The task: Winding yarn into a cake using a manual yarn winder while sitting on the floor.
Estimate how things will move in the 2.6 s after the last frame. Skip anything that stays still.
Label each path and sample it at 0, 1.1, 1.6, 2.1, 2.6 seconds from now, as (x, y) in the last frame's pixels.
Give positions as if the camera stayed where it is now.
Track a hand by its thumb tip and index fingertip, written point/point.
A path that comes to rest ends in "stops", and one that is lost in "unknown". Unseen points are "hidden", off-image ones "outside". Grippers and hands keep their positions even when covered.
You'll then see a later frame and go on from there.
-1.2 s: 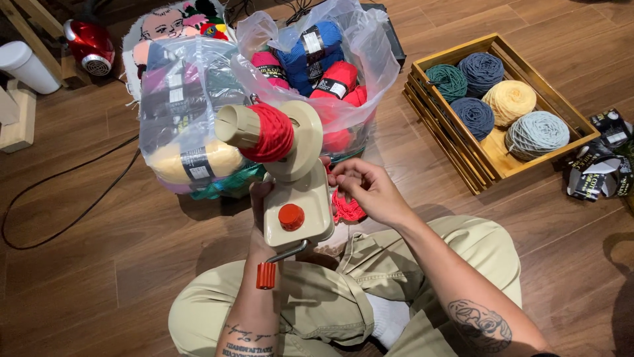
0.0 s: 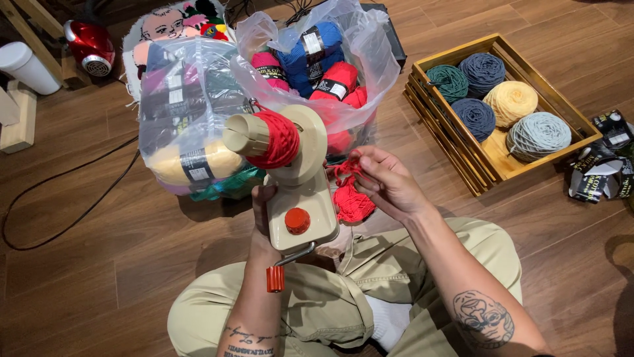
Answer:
right hand: (363, 160)/(353, 152) (351, 161)/(345, 154) (356, 160)/(350, 152) (375, 156)/(370, 155) (337, 187)/(333, 166)

